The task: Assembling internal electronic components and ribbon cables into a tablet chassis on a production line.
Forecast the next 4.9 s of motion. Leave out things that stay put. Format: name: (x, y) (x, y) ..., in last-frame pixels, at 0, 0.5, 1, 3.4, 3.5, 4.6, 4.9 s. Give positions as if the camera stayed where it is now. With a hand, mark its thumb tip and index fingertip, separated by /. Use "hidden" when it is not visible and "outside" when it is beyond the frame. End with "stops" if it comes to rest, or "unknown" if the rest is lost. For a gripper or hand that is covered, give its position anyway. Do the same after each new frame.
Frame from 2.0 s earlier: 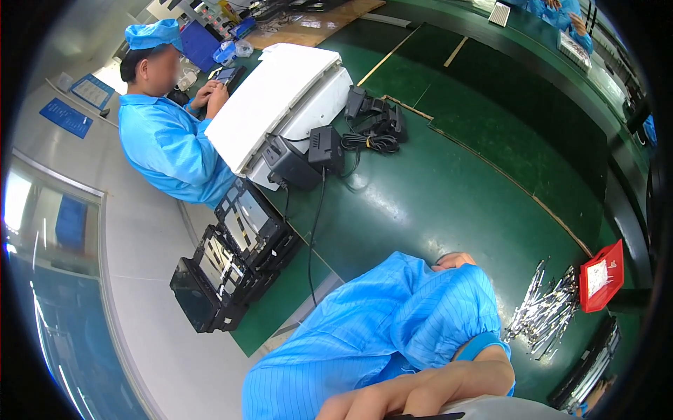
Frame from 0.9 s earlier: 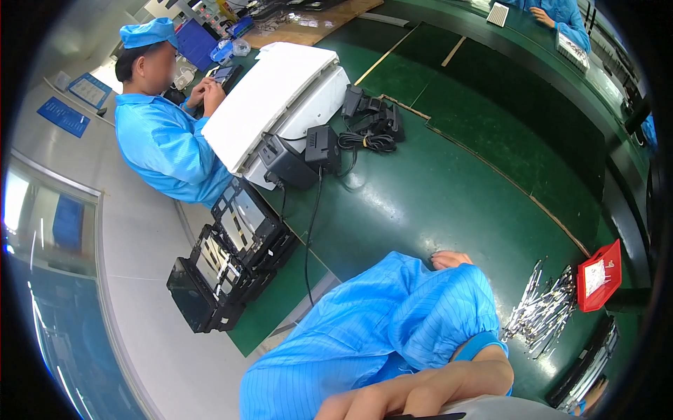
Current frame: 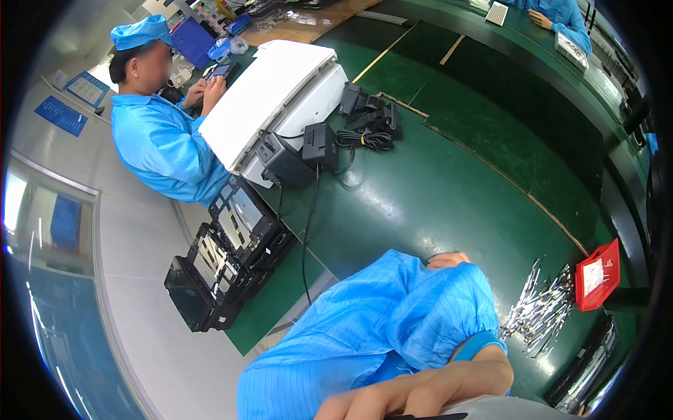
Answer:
black and silver tablet chassis: (589, 365) (589, 365) (589, 365) (571, 372) (568, 373) (481, 296) (473, 293)
black plastic pry stick: hidden hidden hidden hidden hidden (515, 290) (567, 327)
left hand: outside outside outside (575, 367)/(572, 358) (572, 366)/(570, 355) (381, 292)/(387, 285) (394, 302)/(399, 293)
right hand: (436, 270)/(439, 264) (440, 262)/(446, 263) (435, 260)/(440, 261) (566, 396)/(568, 386) (565, 396)/(566, 385) (513, 302)/(511, 291) (558, 327)/(559, 319)

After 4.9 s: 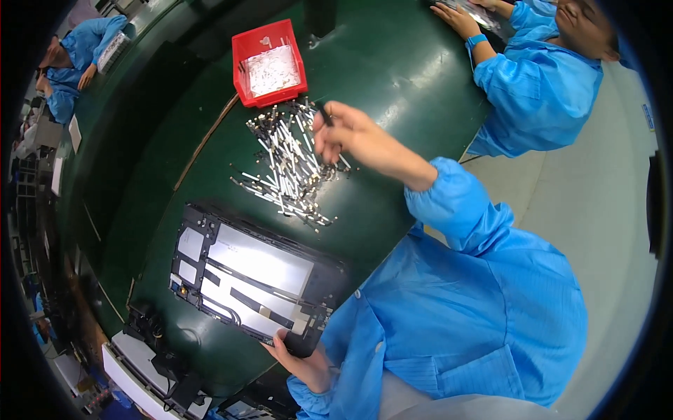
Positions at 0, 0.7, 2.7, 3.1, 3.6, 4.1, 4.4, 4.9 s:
thin black ribbon cable: hidden hidden (296, 267) (290, 304) (253, 267) (279, 278) (244, 276) (250, 288)
black plastic pry stick: (324, 113) (312, 140) hidden (298, 326) (290, 318) (295, 326) (291, 321) (290, 323)
left hand: (270, 343)/(269, 329) (228, 370)/(203, 357) (297, 378)/(294, 340) (292, 341)/(288, 336) (285, 332)/(278, 329) (290, 328)/(284, 325) (290, 329)/(283, 326) (294, 332)/(277, 331)
right hand: (320, 132)/(311, 130) (313, 151)/(313, 143) (301, 307)/(294, 300) (299, 328)/(293, 323) (295, 318)/(286, 315) (301, 327)/(292, 322) stops

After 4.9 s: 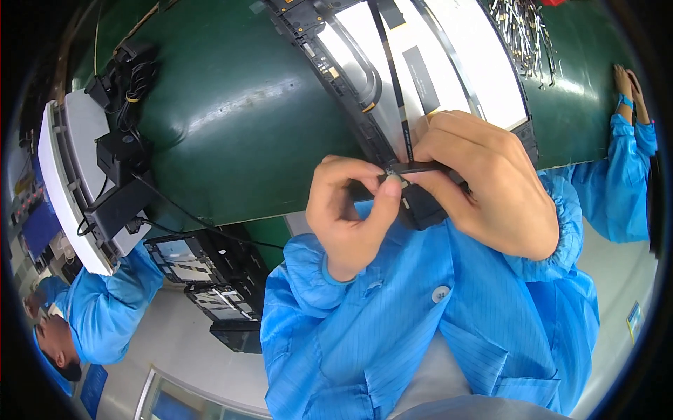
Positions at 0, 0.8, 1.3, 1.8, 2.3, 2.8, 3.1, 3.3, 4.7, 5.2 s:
thin black ribbon cable: (394, 79) (395, 79) (377, 88) (362, 252) (395, 186) (399, 206) (435, 190) (459, 180) (407, 126) (400, 121)
black plastic pry stick: (421, 168) (417, 164) (426, 173) (399, 223) (459, 250) (470, 235) (503, 218) (500, 262) hidden hidden
left hand: (396, 184)/(373, 168) (393, 172)/(376, 166) (396, 186)/(368, 174) (378, 210)/(361, 187) (381, 219)/(375, 203) (384, 224)/(383, 208) (416, 213)/(420, 190) (402, 192)/(402, 161) (404, 128)/(394, 119) (400, 122)/(395, 117)
right hand: (426, 178)/(431, 160) (425, 175)/(428, 159) (421, 182)/(425, 164) (412, 222)/(390, 200) (412, 236)/(420, 209) (410, 216)/(420, 197) (442, 206)/(436, 169) (460, 220)/(449, 215) (448, 181)/(433, 154) (450, 189)/(432, 161)

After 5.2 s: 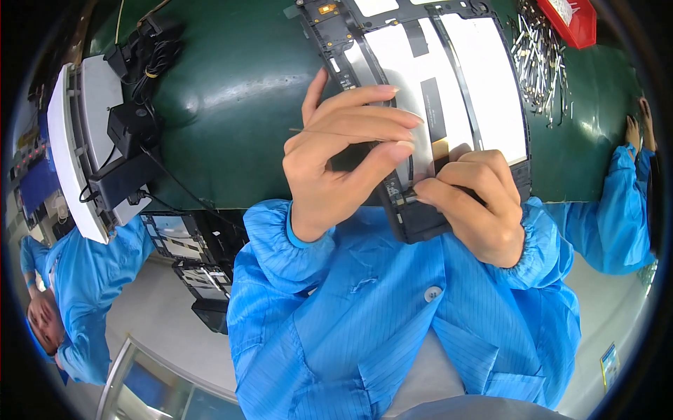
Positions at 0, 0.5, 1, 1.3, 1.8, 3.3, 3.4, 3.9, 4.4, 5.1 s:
black and silver tablet chassis: (429, 105) (429, 105) (429, 105) (429, 105) (429, 105) (378, 9) outside hidden hidden hidden
thin black ribbon cable: (408, 142) (426, 138) (429, 112) (424, 110) (413, 87) (273, 24) hidden hidden hidden hidden
black plastic pry stick: hidden hidden hidden hidden hidden (575, 180) (589, 168) (571, 149) (537, 102) (501, 235)
left hand: (409, 144)/(404, 139) (413, 132)/(413, 123) (414, 117)/(412, 114) (411, 116)/(411, 111) (429, 108)/(402, 26) (261, 248)/(243, 142) (173, 77)/(220, 26) unknown
right hand: (443, 210)/(431, 182) (442, 216)/(428, 187) (443, 219)/(430, 192) (441, 217)/(429, 190) (433, 207)/(429, 192) (537, 188)/(548, 66) (557, 150)/(578, 67) (564, 117)/(558, 113) (536, 102)/(541, 93) (458, 263)/(463, 250)

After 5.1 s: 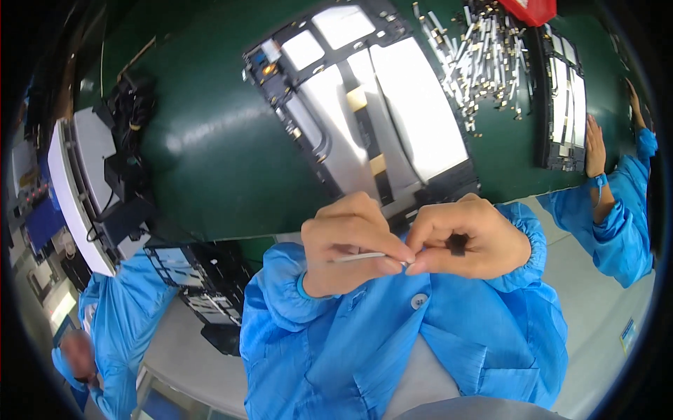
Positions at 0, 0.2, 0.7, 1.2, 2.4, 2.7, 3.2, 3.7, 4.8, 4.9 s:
thin black ribbon cable: (363, 256) (406, 256) (448, 164) (425, 209) (350, 165) (352, 204) (347, 234) (356, 232) (356, 173) (356, 173)
left hand: (406, 268)/(408, 242) (399, 269)/(407, 239) (357, 270)/(351, 217) (326, 237)/(343, 216) (354, 207)/(340, 201) (352, 204)/(327, 190) (344, 243)/(336, 234) (347, 218)/(347, 199) (353, 182)/(350, 167) (353, 179)/(349, 165)
right hand: (412, 276)/(417, 263) (399, 273)/(401, 261) (407, 178)/(412, 169) (385, 221)/(389, 216) (374, 206)/(372, 195) (365, 210)/(361, 196) (368, 220)/(366, 208) (385, 246)/(362, 239) (394, 213)/(385, 195) (394, 216)/(382, 199)

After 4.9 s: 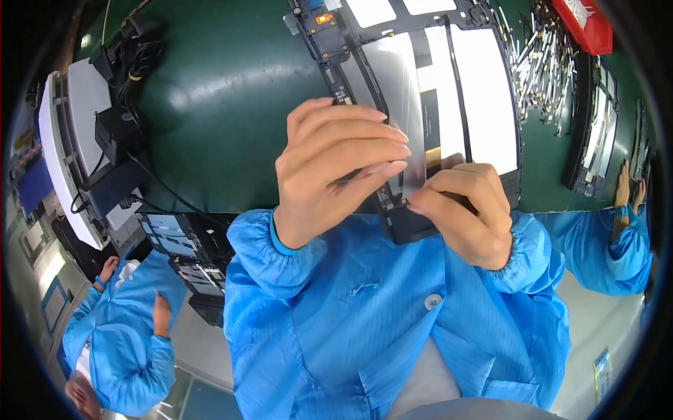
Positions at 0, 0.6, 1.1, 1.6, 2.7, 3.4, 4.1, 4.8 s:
black and silver tablet chassis: (423, 107) (423, 107) (423, 107) (423, 107) (423, 107) (423, 107) (428, 58) hidden
thin black ribbon cable: (403, 160) (407, 159) (426, 135) (416, 124) (404, 109) (404, 117) (348, 36) hidden
left hand: (396, 166)/(398, 150) (394, 155)/(397, 147) (405, 140)/(406, 133) unknown
right hand: (430, 214)/(425, 193) (429, 210)/(422, 189) (430, 207)/(421, 190) (428, 213)/(419, 191) (431, 229)/(427, 207) (418, 239)/(430, 163) (590, 238)/(629, 147) (551, 126)/(554, 118)

